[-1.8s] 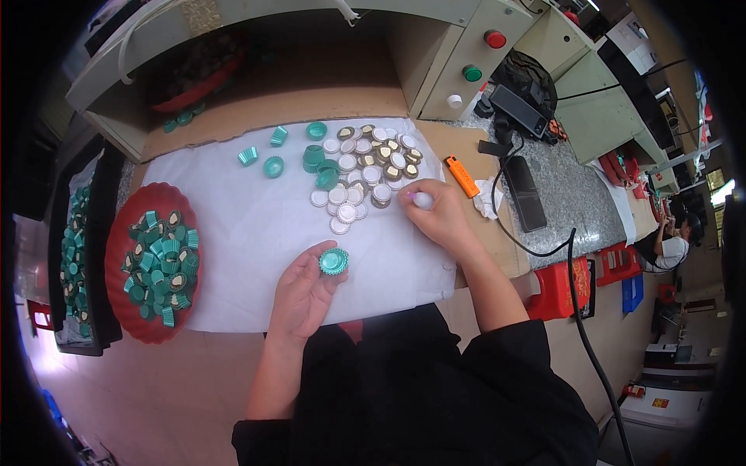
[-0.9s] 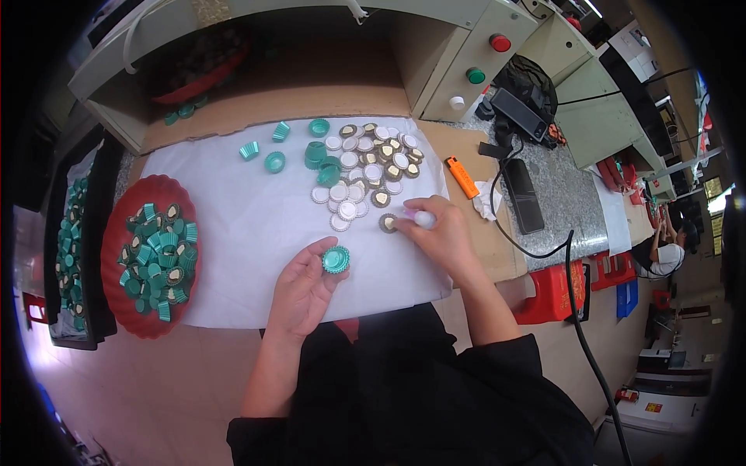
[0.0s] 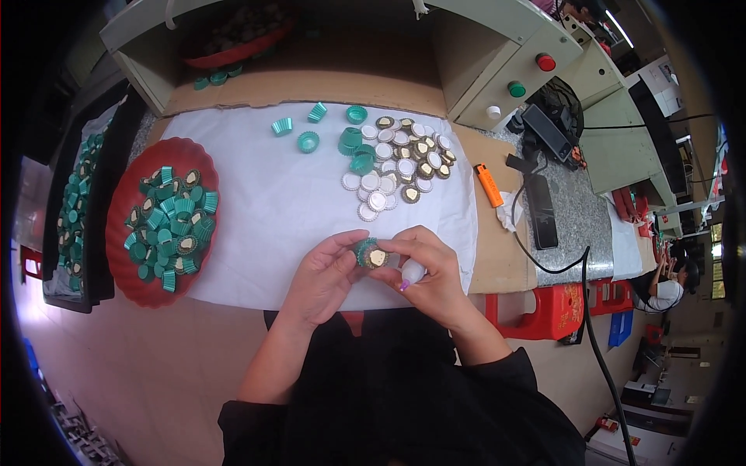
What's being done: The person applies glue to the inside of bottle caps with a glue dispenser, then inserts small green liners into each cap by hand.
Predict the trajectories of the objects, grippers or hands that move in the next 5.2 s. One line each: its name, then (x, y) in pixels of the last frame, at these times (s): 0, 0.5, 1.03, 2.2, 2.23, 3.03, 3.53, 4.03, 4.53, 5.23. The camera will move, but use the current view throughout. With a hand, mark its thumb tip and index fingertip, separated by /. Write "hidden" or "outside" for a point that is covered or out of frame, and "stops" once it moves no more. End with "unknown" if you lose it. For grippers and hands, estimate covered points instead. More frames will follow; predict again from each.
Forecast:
glue bottle with purple nozzle: (413, 271) (409, 272) (406, 273) (406, 253) (405, 254) (409, 248) (403, 249) (414, 240) stops
dark disc with gold emblem: (377, 256) (374, 256) (371, 256) (361, 248) (361, 249) (364, 245) (360, 245) (373, 240) stops
left hand: (352, 256)/(368, 236) (351, 255)/(366, 237) (357, 258)/(369, 238) (359, 251)/(361, 230) (360, 251)/(361, 230) (363, 242)/(364, 229) (356, 242)/(359, 231) (375, 258)/(365, 223) (382, 260)/(373, 226) (373, 254)/(367, 222)

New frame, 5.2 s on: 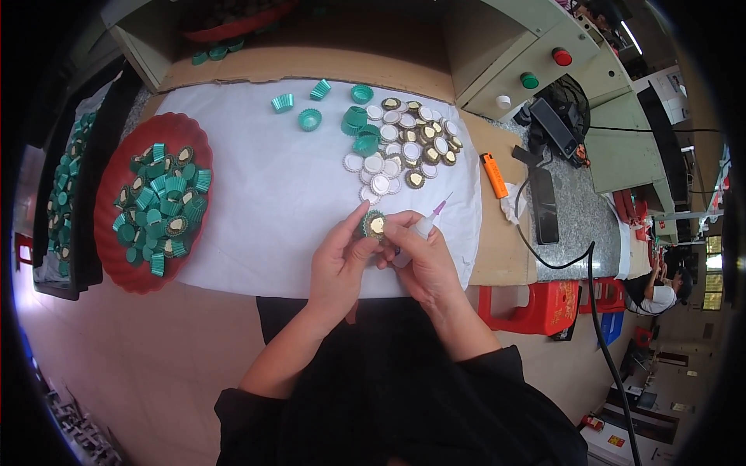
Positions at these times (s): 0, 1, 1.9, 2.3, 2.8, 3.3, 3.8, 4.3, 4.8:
glue bottle with purple nozzle: (420, 231) (414, 232) (403, 230) (403, 230) (405, 228) (416, 233) (408, 238) (409, 241) (412, 234)
green fluted cap: (373, 225) (370, 221) (365, 222) (364, 222) (358, 217) (366, 218) (363, 230) hidden hidden
green fluted cap: (310, 119) (310, 119) (310, 119) (310, 119) (310, 119) (310, 119) (310, 119) (310, 119) (315, 140)
dark disc with gold emblem: (377, 225) (370, 224) (365, 225) (364, 225) (358, 217) (368, 218) (363, 231) hidden hidden
left hand: (374, 240)/(368, 206) (367, 229)/(369, 211) (360, 222)/(364, 212) (358, 225)/(362, 213) (347, 216)/(360, 204) (368, 232)/(364, 196) (363, 226)/(370, 208) (153, 194)/(150, 181) (321, 158)/(311, 130)
right hand: (393, 226)/(389, 223) (385, 225)/(376, 215) (376, 226)/(372, 215) (375, 224)/(369, 214) (376, 228)/(368, 213) (386, 235)/(378, 215) (380, 240)/(374, 227) (380, 246)/(378, 238) (395, 242)/(390, 228)

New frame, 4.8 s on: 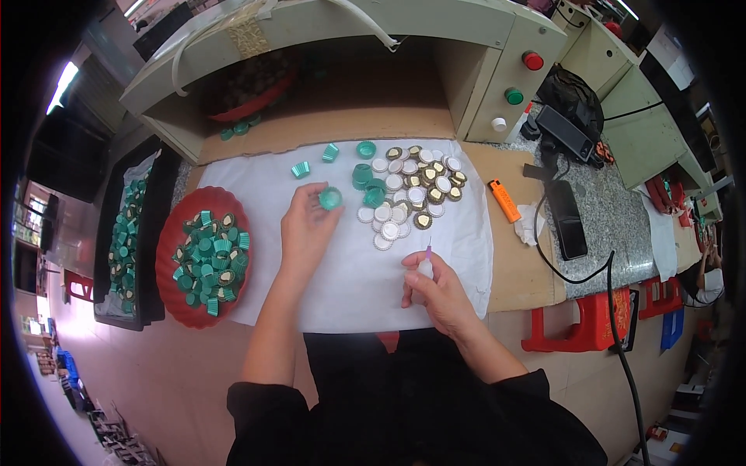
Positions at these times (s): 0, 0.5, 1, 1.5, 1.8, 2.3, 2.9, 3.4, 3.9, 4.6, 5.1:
glue bottle with purple nozzle: (424, 270) (429, 258) (431, 261) (414, 271) (414, 271) (416, 268) (416, 259) (446, 238) (470, 221) (442, 225) (424, 284)
green fluted cap: (330, 198) (350, 267) (365, 263) (365, 262) (364, 263) (366, 265) (367, 266) (367, 265) (367, 270) (374, 269) (375, 273)
dark disc with gold emblem: (423, 220) (423, 220) (423, 220) (423, 220) (423, 220) (423, 220) (423, 220) (423, 220) (423, 220) (424, 226) (388, 275)
left hand: (339, 213)/(326, 190) (357, 281)/(348, 246) (348, 264)/(369, 248) (347, 264)/(370, 250) (347, 263)/(368, 250) (350, 264)/(369, 250) (351, 265)/(373, 251) (351, 265)/(371, 251) (349, 268)/(370, 254) (365, 277)/(374, 256) (364, 277)/(375, 257)
right hand: (407, 279)/(405, 267) (433, 265)/(431, 242) (421, 269)/(429, 250) (402, 280)/(415, 257) (400, 278)/(414, 257) (402, 278)/(414, 256) (397, 266)/(411, 251) (440, 248)/(445, 230) (451, 229)/(454, 212) (431, 238)/(436, 217) (396, 289)/(397, 262)

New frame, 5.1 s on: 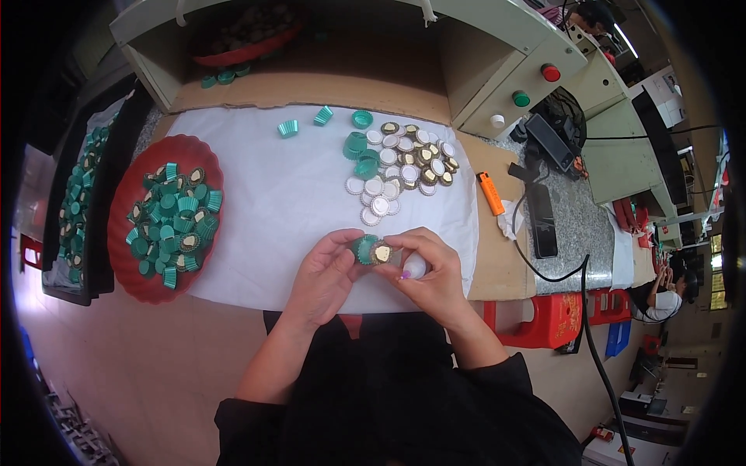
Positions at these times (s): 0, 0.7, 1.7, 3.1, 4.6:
glue bottle with purple nozzle: (414, 266) (410, 267) (404, 268) (403, 247) (440, 247)
green fluted cap: (366, 249) (368, 253) (366, 255) (358, 239) (167, 216)
dark disc with gold emblem: (381, 253) (377, 254) (372, 256) (364, 242) (166, 213)
left hand: (350, 254)/(361, 233) (353, 254)/(370, 236) (356, 257)/(370, 239) (357, 242)/(359, 226) (189, 222)/(165, 204)
right hand: (383, 270)/(389, 240) (382, 271)/(384, 245) (381, 274)/(377, 246) (376, 243)/(367, 231) (416, 238)/(412, 236)

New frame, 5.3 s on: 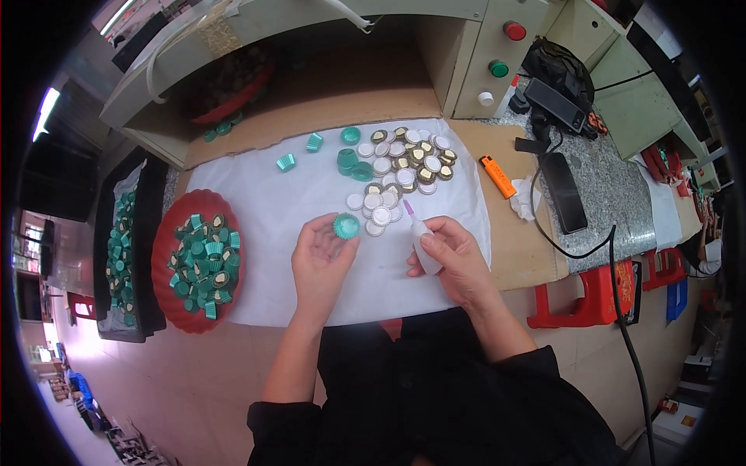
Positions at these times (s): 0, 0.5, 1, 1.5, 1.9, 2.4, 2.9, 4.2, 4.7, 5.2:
glue bottle with purple nozzle: (425, 247) (421, 239) (396, 257) (394, 257) (394, 254) (401, 256) (397, 243) (452, 183) (443, 214) (437, 231)
green fluted cap: (346, 226) (347, 254) (347, 251) (348, 252) (349, 252) (355, 255) (351, 257) stops
dark disc with gold emblem: hidden hidden hidden hidden hidden hidden hidden hidden (428, 204) (423, 232)
left hand: (359, 239)/(343, 218) (337, 261)/(346, 236) (333, 253)/(350, 234) (333, 254)/(351, 234) (337, 255)/(349, 236) (343, 258)/(354, 236) (335, 256)/(356, 238) (336, 262)/(352, 243) (336, 264)/(353, 245) (341, 267)/(354, 245)
right hand: (426, 238)/(418, 232) (414, 246)/(417, 221) (384, 268)/(394, 244) (383, 268)/(392, 244) (384, 266)/(393, 242) (390, 267)/(397, 243) (382, 251)/(393, 231) (433, 185)/(455, 191) (438, 221)/(438, 200) (428, 246)/(431, 223)

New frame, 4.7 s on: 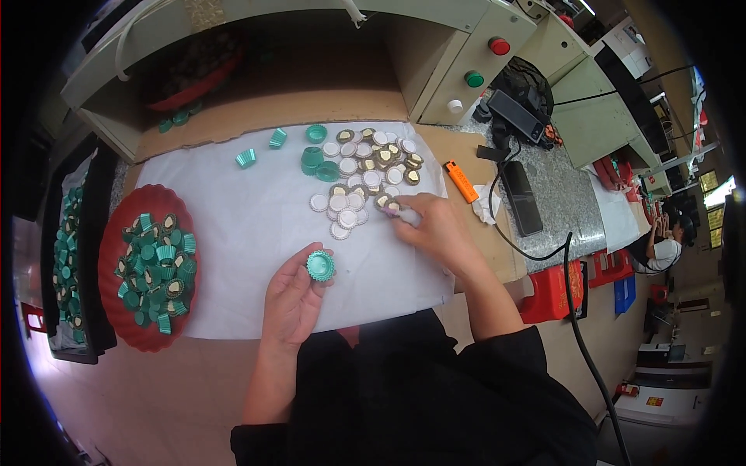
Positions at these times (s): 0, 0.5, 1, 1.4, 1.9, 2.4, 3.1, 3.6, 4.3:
glue bottle with purple nozzle: (409, 217) (402, 233) (388, 265) (376, 269) (373, 271) (373, 271) (369, 287) (379, 284) (382, 260)
green fluted cap: (321, 266) (323, 265) (335, 266) (336, 264) (335, 267) (335, 267) (340, 273) (349, 274) (340, 265)
dark disc with gold emblem: (394, 206) (387, 235) (356, 259) (344, 266) (342, 268) (340, 267) (345, 274) (354, 275) (341, 268)
left hand: (302, 268)/(318, 248) (307, 271)/(319, 247) (331, 278)/(331, 250) (319, 272)/(329, 251) (325, 274)/(333, 251) (323, 273)/(334, 250) (329, 276)/(340, 254) (348, 282)/(350, 255) (334, 271)/(336, 249)
right hand: (404, 223)/(403, 202) (393, 249)/(396, 225) (359, 279)/(358, 248) (347, 284)/(349, 253) (346, 284)/(346, 255) (347, 284)/(345, 256) (371, 288)/(344, 262) (375, 288)/(353, 264) (353, 268)/(352, 259)

